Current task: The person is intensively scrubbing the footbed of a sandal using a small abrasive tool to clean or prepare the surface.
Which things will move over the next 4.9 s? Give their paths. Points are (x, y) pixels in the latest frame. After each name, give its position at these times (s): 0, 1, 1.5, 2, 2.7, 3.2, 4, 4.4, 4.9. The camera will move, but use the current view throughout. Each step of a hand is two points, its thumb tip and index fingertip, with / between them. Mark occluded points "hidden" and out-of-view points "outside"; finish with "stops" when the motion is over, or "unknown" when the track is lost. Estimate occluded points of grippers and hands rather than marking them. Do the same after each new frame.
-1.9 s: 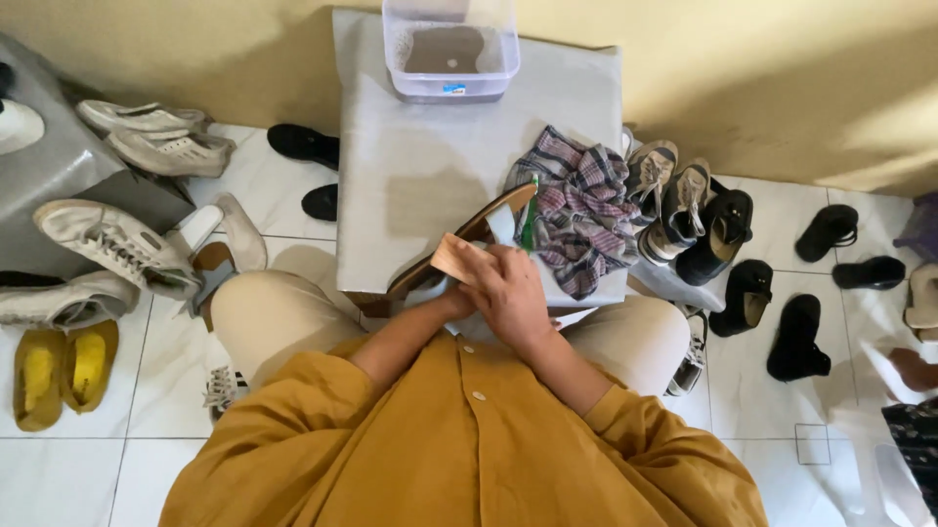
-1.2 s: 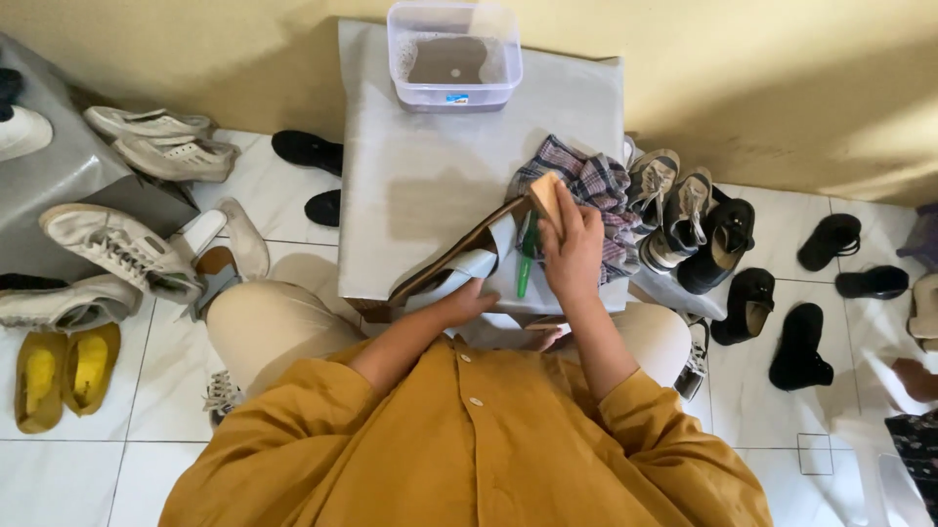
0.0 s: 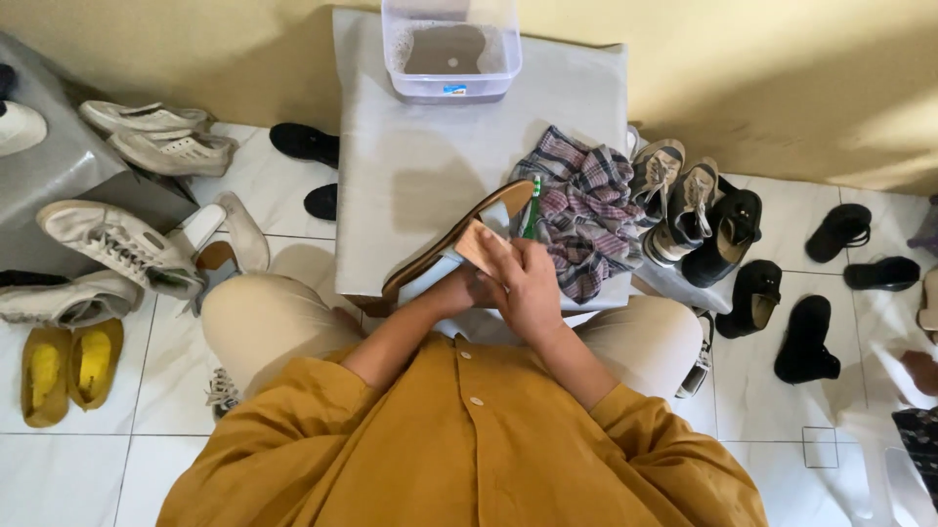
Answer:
light blue cross-strap sandal with tan sole: (454, 246) (462, 208) (459, 197) (462, 176) (462, 189) stops
small wooden scrub brush: (485, 250) (562, 150) (519, 160) (484, 195) (475, 210) (485, 186) (494, 194) stops
left hand: (502, 287)/(497, 261) (495, 197)/(493, 213) (487, 175)/(505, 189) (474, 128)/(494, 195) (472, 152)/(484, 210) (477, 136)/(494, 195) (481, 147)/(494, 189) stops
right hand: (484, 270)/(493, 228) (558, 162)/(566, 138) (516, 191)/(525, 143) (492, 209)/(483, 178) (483, 211)/(468, 201) (496, 193)/(474, 182) (466, 224)/(469, 202) (458, 238)/(457, 216) (463, 232)/(463, 208)

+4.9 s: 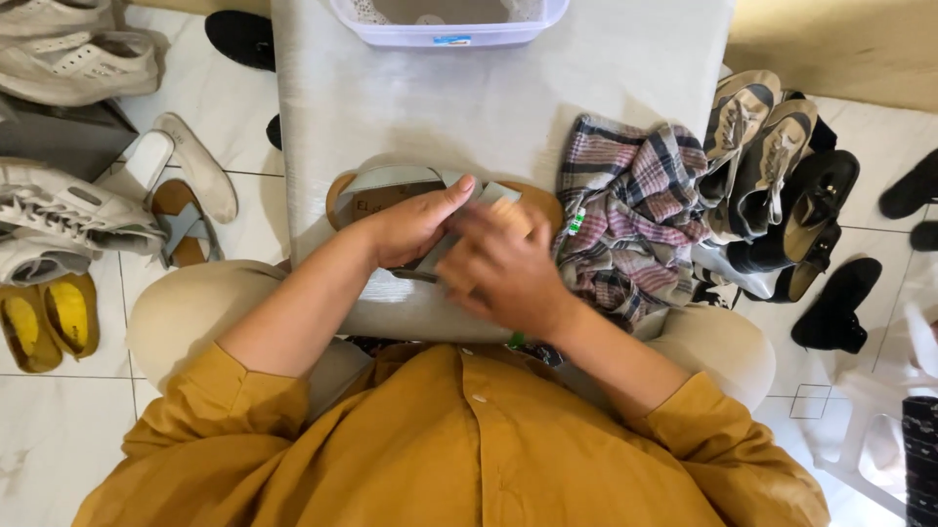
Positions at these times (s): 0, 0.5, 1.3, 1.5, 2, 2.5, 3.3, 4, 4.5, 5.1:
small wooden scrub brush: (484, 239) (484, 243) (475, 258) (495, 230) (504, 225) (499, 228) (470, 261) (498, 225) (495, 232) (494, 232)
left hand: (481, 177)/(500, 199) (477, 181)/(508, 207) (470, 188)/(496, 219) (478, 173)/(506, 211) (477, 180)/(500, 223) (479, 177)/(504, 223) (475, 186)/(495, 232) (478, 180)/(504, 224) stops
right hand: (446, 290)/(448, 257) (443, 290)/(451, 255) (436, 305)/(438, 269) (450, 278)/(458, 235) (451, 275)/(462, 230) (449, 278)/(457, 231) (435, 311)/(434, 277) (447, 275)/(457, 225) (445, 280)/(453, 235) (444, 282)/(453, 239)

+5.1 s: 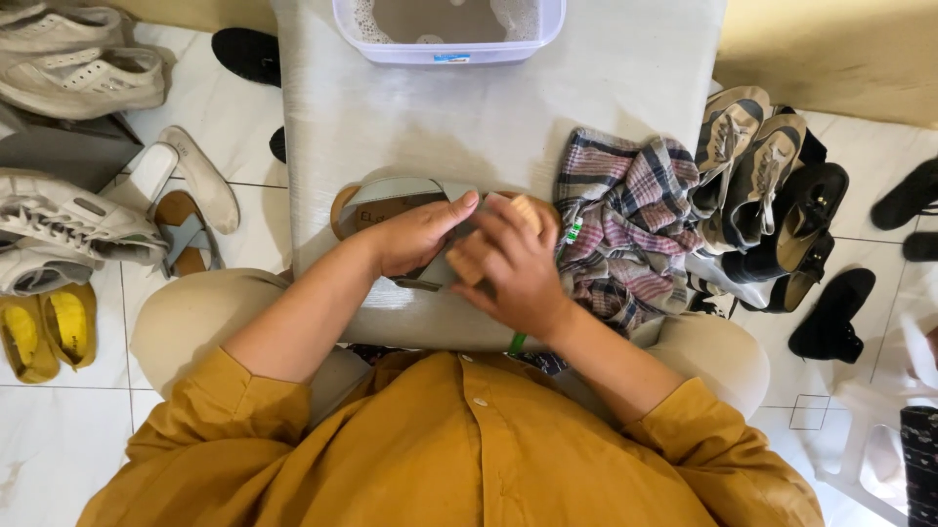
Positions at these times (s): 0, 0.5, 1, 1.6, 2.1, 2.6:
small wooden scrub brush: (492, 240) (492, 239) (487, 247) (468, 269) stops
right hand: (444, 288)/(453, 247) (443, 289)/(451, 244) (438, 297)/(446, 253) (432, 317)/(432, 284) (432, 314)/(433, 282) (431, 308)/(433, 282)

